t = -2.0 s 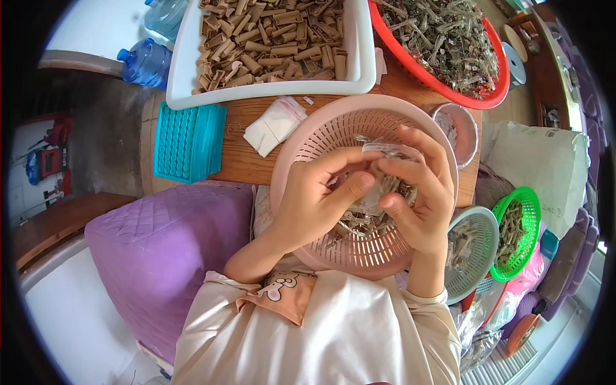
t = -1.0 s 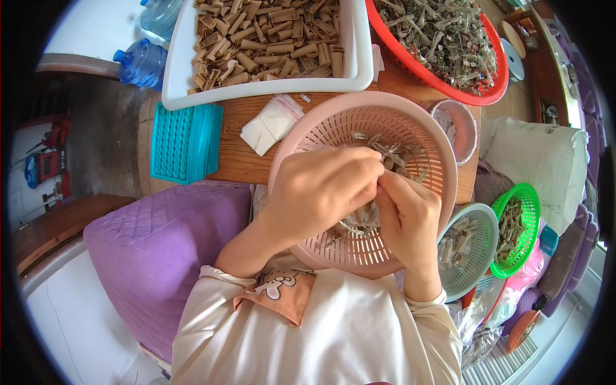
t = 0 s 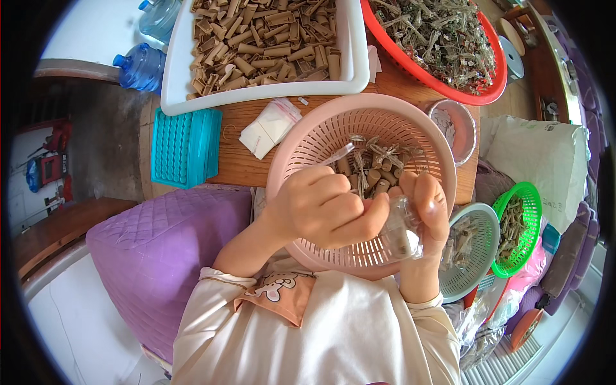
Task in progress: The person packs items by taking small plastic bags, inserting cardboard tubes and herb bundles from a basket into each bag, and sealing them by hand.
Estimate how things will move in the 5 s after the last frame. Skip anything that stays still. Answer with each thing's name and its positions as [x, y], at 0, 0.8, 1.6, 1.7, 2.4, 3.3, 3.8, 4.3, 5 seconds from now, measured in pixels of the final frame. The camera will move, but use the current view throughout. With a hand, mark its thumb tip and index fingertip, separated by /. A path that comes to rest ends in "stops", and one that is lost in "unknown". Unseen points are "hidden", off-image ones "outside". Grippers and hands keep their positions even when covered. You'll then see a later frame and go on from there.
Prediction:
small clear plastic bag: hidden [272, 120] [399, 231] [403, 229] [386, 186] [387, 169] [383, 189] [370, 169] [389, 181]
brown cardboard tube: hidden hidden [416, 152] [413, 149] [382, 150] [407, 177] [395, 190] [387, 191] [376, 193]
small pale herb bundle: hidden hidden [368, 221] [367, 221] [367, 162] [384, 186] hidden hidden hidden
left hand: [377, 199]/[375, 199] [270, 114]/[263, 112] [376, 228]/[379, 211] [378, 224]/[381, 209] [377, 185]/[363, 153] [367, 196]/[362, 151] [383, 208]/[384, 172] [382, 186]/[376, 152] [372, 175]/[367, 141]
right hand: [421, 203]/[426, 216] [346, 203]/[349, 191] [429, 162]/[404, 148] [425, 163]/[400, 148] [388, 171]/[383, 148] [419, 194]/[426, 170] [411, 194]/[412, 178] [383, 199]/[397, 175] [398, 172]/[388, 163]

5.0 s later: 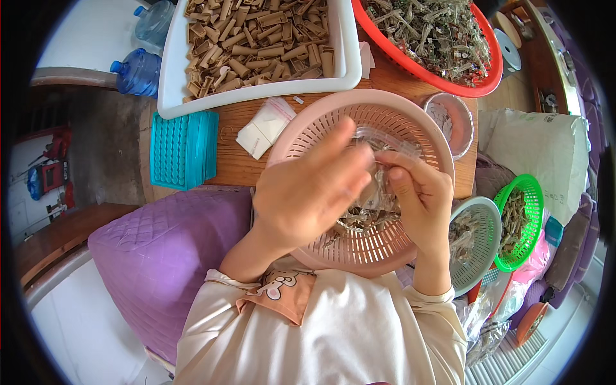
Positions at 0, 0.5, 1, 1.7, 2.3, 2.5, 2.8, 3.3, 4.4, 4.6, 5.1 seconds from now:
small clear plastic bag: [381, 175] [362, 199] [402, 204] [458, 243] hidden hidden hidden hidden hidden hidden hidden
small clear plastic bag: hidden hidden hidden hidden [267, 126] [266, 126] [248, 115] [238, 194] [353, 252] [346, 246] [375, 213]
brown cardboard tube: hidden hidden hidden [397, 201] [397, 201] [395, 212] [392, 210] [389, 181] [331, 186] [326, 181] [334, 165]
small pale herb bundle: hidden hidden hidden hidden hidden hidden hidden [406, 172] [398, 185] [391, 167] [345, 155]
thin clear plastic peel strips: hidden [349, 160] [338, 148] hidden hidden hidden hidden [243, 232] hidden hidden hidden
left hand: [362, 169]/[353, 135] [321, 122]/[326, 121] [376, 191]/[368, 182] [257, 112]/[251, 110] [259, 117]/[252, 122] [250, 109]/[247, 117] [247, 126]/[249, 122] [234, 192]/[251, 191] [337, 225]/[345, 217] [334, 221]/[341, 213] [347, 201]/[356, 195]
right hand: [390, 165]/[380, 157] [380, 203]/[370, 186] [414, 198]/[394, 177] [474, 225]/[482, 228] [400, 185]/[409, 178] [399, 196]/[406, 187] [401, 195]/[409, 188] [405, 188]/[405, 191] [418, 176]/[394, 170] [413, 183]/[401, 171] [347, 190]/[355, 161]

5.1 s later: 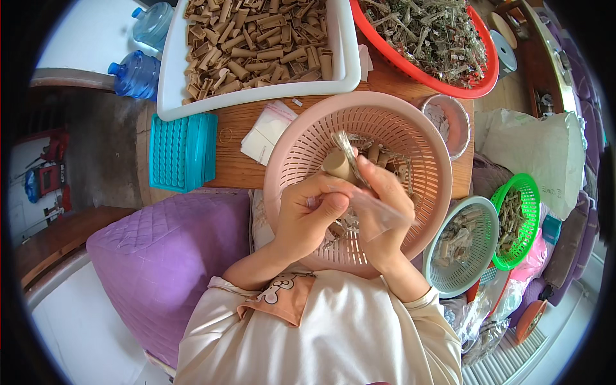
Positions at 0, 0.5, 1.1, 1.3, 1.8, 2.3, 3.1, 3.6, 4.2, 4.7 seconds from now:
small clear plastic bag: [377, 212] [359, 154] [360, 182] [367, 179] [358, 181] [362, 171] [379, 172] [383, 168] [362, 196] [411, 185]
brown cardboard tube: [338, 166] [440, 167] [400, 174] [386, 171] [364, 179] [366, 167] [393, 181] [386, 175] [402, 187] [417, 198]
small pale herb bundle: [347, 156] [442, 146] [373, 170] [359, 165] [355, 170] [363, 169] [376, 168] hidden hidden hidden
thin clear plastic peel strips: hidden hidden hidden hidden hidden hidden hidden hidden [337, 122] [351, 143]
left hand: [350, 200]/[358, 195] [330, 166]/[328, 146] [347, 191]/[349, 159] [355, 187]/[353, 155] [373, 201]/[369, 168] [382, 183]/[378, 157] [394, 184]/[386, 156] [379, 174]/[371, 136] [374, 167]/[378, 154] [328, 128]/[331, 125]
right hand: [349, 190]/[357, 161] [465, 170]/[459, 155] [424, 153]/[415, 145] [403, 157]/[392, 144] [378, 161]/[381, 149] [381, 181]/[389, 153] [403, 176]/[397, 144] [402, 156]/[387, 145] [380, 180]/[387, 182] [437, 167]/[421, 157]

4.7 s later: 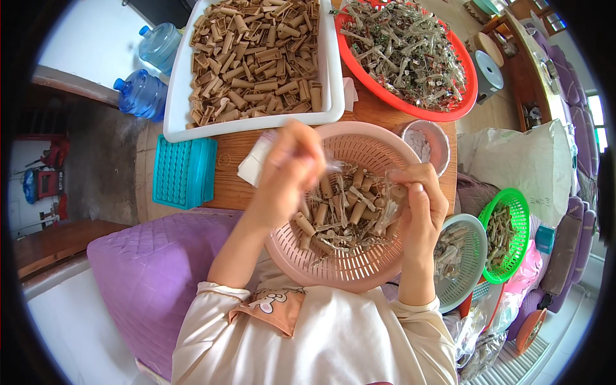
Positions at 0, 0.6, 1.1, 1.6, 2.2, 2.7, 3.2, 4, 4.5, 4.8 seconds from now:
small clear plastic bag: [390, 204] [381, 211] [385, 204] [378, 206] [363, 198] [402, 191] [446, 260] hidden hidden hidden
brown cardboard tube: [389, 212] [382, 212] [390, 207] [381, 208] [366, 199] hidden hidden hidden hidden hidden
thin clear plastic peel strips: [330, 167] [315, 151] [319, 136] [323, 134] [311, 124] [304, 33] [118, 124] hidden hidden hidden
left hand: [311, 154]/[313, 152] [366, 184]/[355, 185] [369, 175]/[359, 169] [370, 170]/[361, 169] [358, 155]/[353, 154] [337, 66]/[348, 65] [102, 111]/[98, 113] unknown
right hand: [410, 185]/[394, 177] [401, 183]/[387, 174] [425, 186]/[403, 180] [415, 191]/[390, 183] [394, 177]/[374, 169] [419, 166]/[427, 188] [469, 268]/[470, 280] [501, 253]/[489, 246] unknown

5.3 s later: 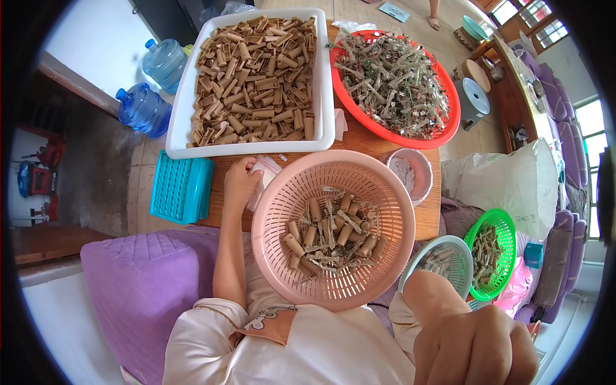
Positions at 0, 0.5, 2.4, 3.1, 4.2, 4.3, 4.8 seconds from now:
small clear plastic bag: [262, 178] [262, 177] [301, 200] [299, 214] [339, 250] [337, 250] [336, 219]
brown cardboard tube: hidden hidden [334, 223] [329, 218] [331, 212] [331, 214] [346, 191]
small pale herb bundle: hidden hidden [317, 182] [340, 205] [333, 227] [332, 227] [340, 203]
left hand: [259, 172]/[253, 161] [259, 169]/[254, 167] [294, 202]/[296, 196] [293, 217]/[299, 214] [326, 244]/[321, 241] [325, 244]/[319, 241] [321, 217]/[316, 214]
right hand: [503, 375]/outside outside [344, 231]/[326, 197] [330, 222]/[335, 196] [344, 219]/[333, 202] [347, 218]/[334, 202] [359, 198]/[351, 186]

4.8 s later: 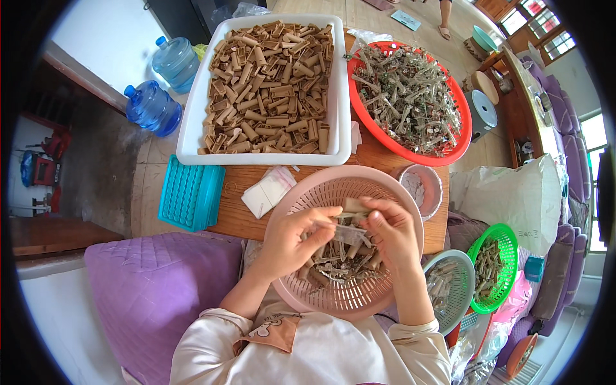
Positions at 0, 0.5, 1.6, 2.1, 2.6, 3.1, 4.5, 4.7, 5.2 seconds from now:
small clear plastic bag: [346, 234] [345, 218] [343, 219] [343, 216] [340, 229] [345, 216] [350, 243] [357, 246] [409, 252]
brown cardboard tube: [357, 206] [393, 193] [384, 205] [366, 205] [357, 221] hidden [348, 250] [367, 252] [408, 255]
small pale herb bundle: [350, 218] [367, 202] [359, 209] [346, 212] hidden hidden hidden hidden hidden
left hand: [333, 233]/[327, 228] [332, 222]/[330, 205] [333, 228]/[329, 210] [333, 234]/[331, 211] [346, 242]/[344, 214] [347, 230]/[343, 201] [311, 217]/[315, 217] [343, 231]/[340, 226] [329, 229]/[334, 221]
right hand: [369, 214]/[362, 201] [400, 211]/[406, 197] [389, 221]/[395, 211] [378, 217]/[383, 202] [362, 226]/[366, 212] [360, 238]/[369, 195] [365, 237]/[358, 225] [368, 235]/[361, 221] [426, 242]/[428, 259]

